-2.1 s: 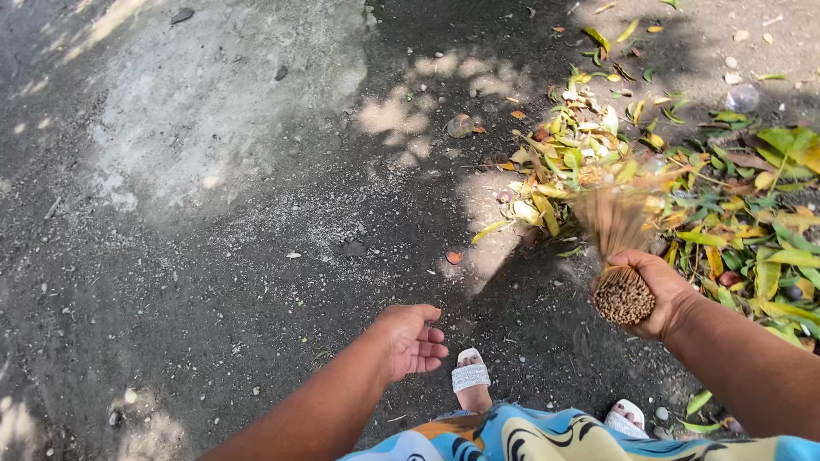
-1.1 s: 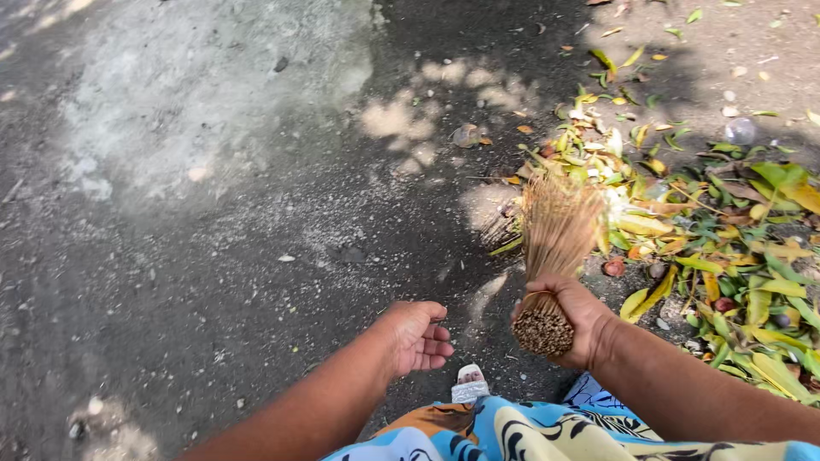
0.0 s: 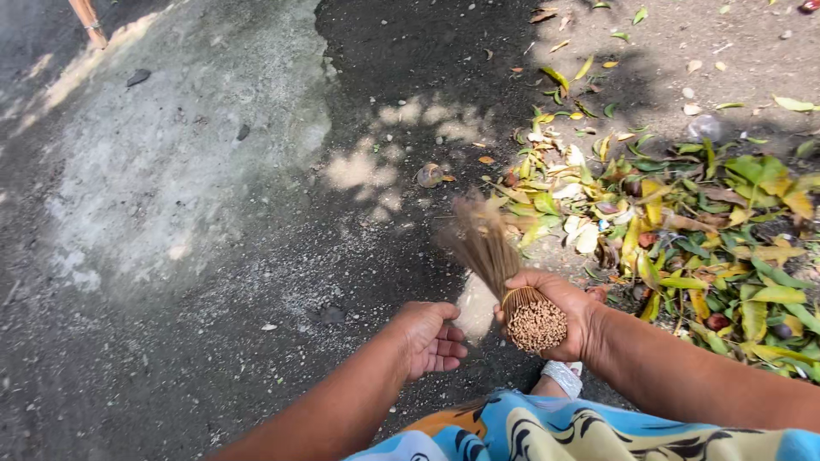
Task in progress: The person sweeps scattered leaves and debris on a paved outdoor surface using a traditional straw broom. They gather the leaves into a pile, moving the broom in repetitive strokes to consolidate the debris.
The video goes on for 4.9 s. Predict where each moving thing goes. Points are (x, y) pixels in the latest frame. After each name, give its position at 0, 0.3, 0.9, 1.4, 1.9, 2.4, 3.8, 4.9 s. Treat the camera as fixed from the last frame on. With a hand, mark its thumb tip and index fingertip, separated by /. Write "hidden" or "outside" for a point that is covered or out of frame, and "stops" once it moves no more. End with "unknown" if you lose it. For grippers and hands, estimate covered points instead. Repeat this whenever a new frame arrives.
straw broom: (502, 266) (576, 242) (504, 248) (621, 235) (477, 281) (594, 206) (466, 228) (508, 219)
pile of green and yellow leaves: (679, 237) (691, 222) (678, 232) (699, 232) (685, 229) (700, 228) (652, 206) (652, 206)
left hand: (456, 311)/(460, 324) (446, 313)/(448, 324) (456, 300)/(457, 312) (450, 300)/(450, 313) (450, 286)/(453, 298) (445, 290)/(445, 301) (408, 288)/(412, 301) (430, 287)/(435, 300)
right hand: (511, 281)/(504, 295) (578, 247)/(572, 261) (500, 259)/(498, 272) (576, 254)/(572, 264) (495, 280)/(493, 296) (556, 241)/(551, 251) (476, 238)/(478, 252) (529, 210)/(520, 225)

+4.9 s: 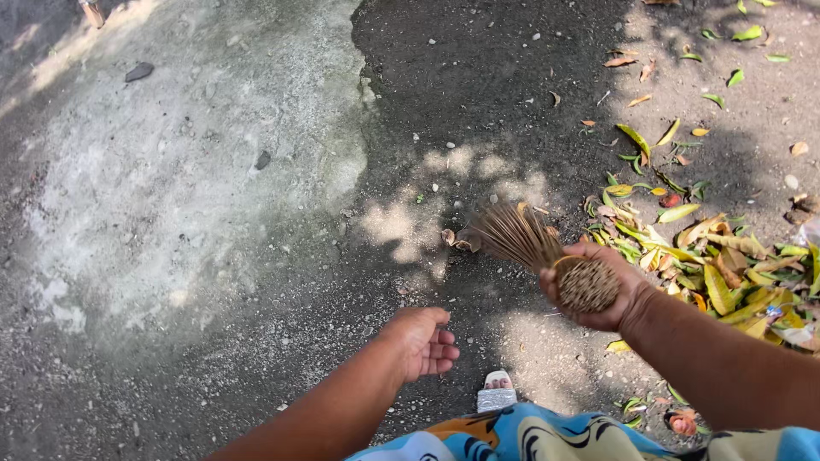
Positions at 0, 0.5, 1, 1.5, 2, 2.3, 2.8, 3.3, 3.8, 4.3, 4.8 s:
straw broom: (541, 252) (593, 267) (726, 271) (561, 288) (746, 260) (621, 281) (807, 282) (698, 292) (693, 264) (750, 253) (604, 256)
pile of green and yellow leaves: (724, 275) (724, 275) outside outside outside outside outside outside stops
left hand: (446, 314)/(448, 328) (501, 303)/(502, 315) (502, 309)/(502, 320) (515, 307)/(513, 315) (495, 319)/(493, 327) (535, 306)/(533, 314) (553, 323)/(550, 334) (559, 274)/(558, 283) (558, 286)/(554, 296) (536, 281)/(534, 290) (551, 279)/(548, 291)
right hand: (566, 246)/(553, 262) (593, 276)/(589, 288) (710, 276)/(699, 282) (585, 289)/(573, 303) (673, 269)/(662, 275) (643, 288)/(626, 298) (740, 290)/(726, 300) (736, 280)/(710, 299) (695, 273)/(682, 282) (743, 251)/(732, 263) (619, 263)/(604, 284)

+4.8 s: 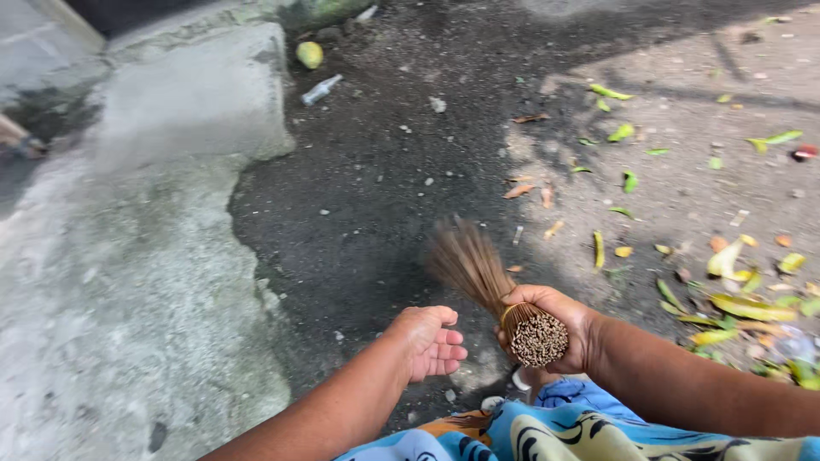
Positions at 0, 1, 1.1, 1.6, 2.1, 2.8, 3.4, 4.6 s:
straw broom: (495, 292) (507, 280) (494, 285) (620, 249) (498, 296) (657, 295) (676, 302) outside
left hand: (456, 316)/(457, 327) (480, 327)/(481, 335) (480, 327)/(483, 337) (453, 330)/(454, 340) (540, 279)/(563, 293) (658, 311)/(657, 334) (685, 309)/(682, 327) outside
right hand: (507, 297)/(498, 318) (516, 287)/(509, 302) (511, 286)/(504, 303) (592, 254)/(588, 263) (548, 270)/(531, 322) (741, 362)/(720, 375) outside/(812, 448) outside

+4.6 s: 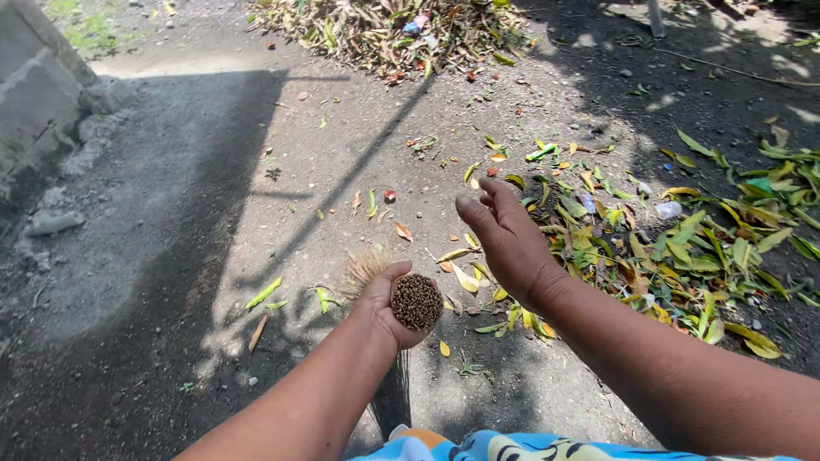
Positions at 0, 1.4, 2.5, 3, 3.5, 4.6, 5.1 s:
straw broom: (391, 286) (406, 294) (506, 336) (625, 449) (558, 303) (570, 310) (657, 460)
pile of green and yellow leaves: (647, 256) (647, 256) (647, 256) (647, 256) (635, 279) (605, 284) (591, 272)
left hand: (412, 262)/(423, 272) (456, 275)/(467, 282) (572, 338)/(610, 362) outside (584, 328)/(583, 340) (597, 358)/(592, 368) (665, 446)/(654, 459)
right hand: (463, 202)/(483, 181) (628, 201)/(661, 158) (579, 336)/(619, 296) outside outside outside outside

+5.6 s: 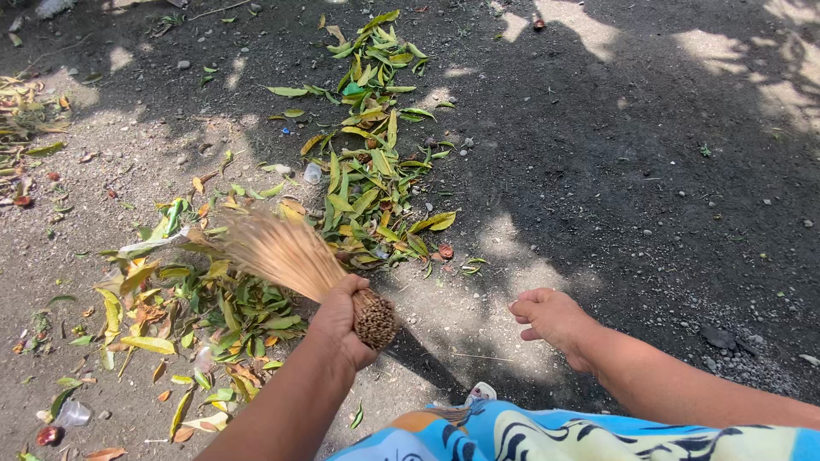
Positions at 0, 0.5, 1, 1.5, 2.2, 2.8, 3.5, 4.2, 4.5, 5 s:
straw broom: (318, 278) (447, 286) (344, 249) (463, 288) (389, 230) (324, 212) (426, 192) (411, 161) (418, 178) (376, 129)
pile of green and yellow leaves: (263, 262) (259, 249) (274, 257) (268, 266) (268, 249) (225, 223) (235, 186) (257, 159) (241, 180) (260, 146)
left hand: (367, 279)/(370, 288) (438, 271)/(441, 286) (381, 246)/(393, 254) (451, 273)/(459, 286) (422, 235)/(434, 247) (326, 209)/(333, 218) (416, 185)/(419, 196) (420, 160)/(428, 171) (407, 168)/(411, 179) (392, 132)/(397, 137)
right hand: (512, 306)/(514, 308) (523, 311)/(523, 310) (526, 309)/(526, 312) (524, 290)/(525, 290) (515, 270)/(517, 271) (496, 237)/(502, 240) (468, 185)/(472, 190) (481, 181)/(487, 186) (490, 184)/(495, 188) (494, 174)/(497, 182)

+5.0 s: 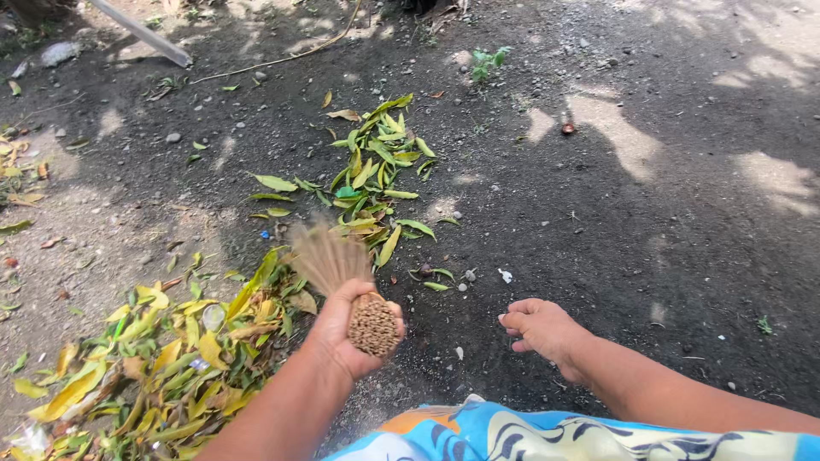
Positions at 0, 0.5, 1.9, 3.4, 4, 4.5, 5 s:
straw broom: (350, 284) (513, 274) (285, 271) (355, 234) (424, 210) (354, 197) (422, 178)
pile of green and yellow leaves: (192, 352) (242, 265) (196, 318) (218, 273) (222, 253) (248, 237) (233, 226)
left hand: (371, 285)/(377, 292) (508, 262)/(511, 275) (321, 263)/(330, 271) (359, 226)/(365, 235) (427, 208)/(432, 218) (377, 199)/(380, 206) (416, 171)/(422, 182)
right hand: (501, 318)/(503, 317) (540, 313)/(543, 313) (499, 282)/(504, 284) (482, 240)/(489, 243) (473, 200)/(477, 203) (487, 185)/(491, 190) (477, 170)/(480, 177)

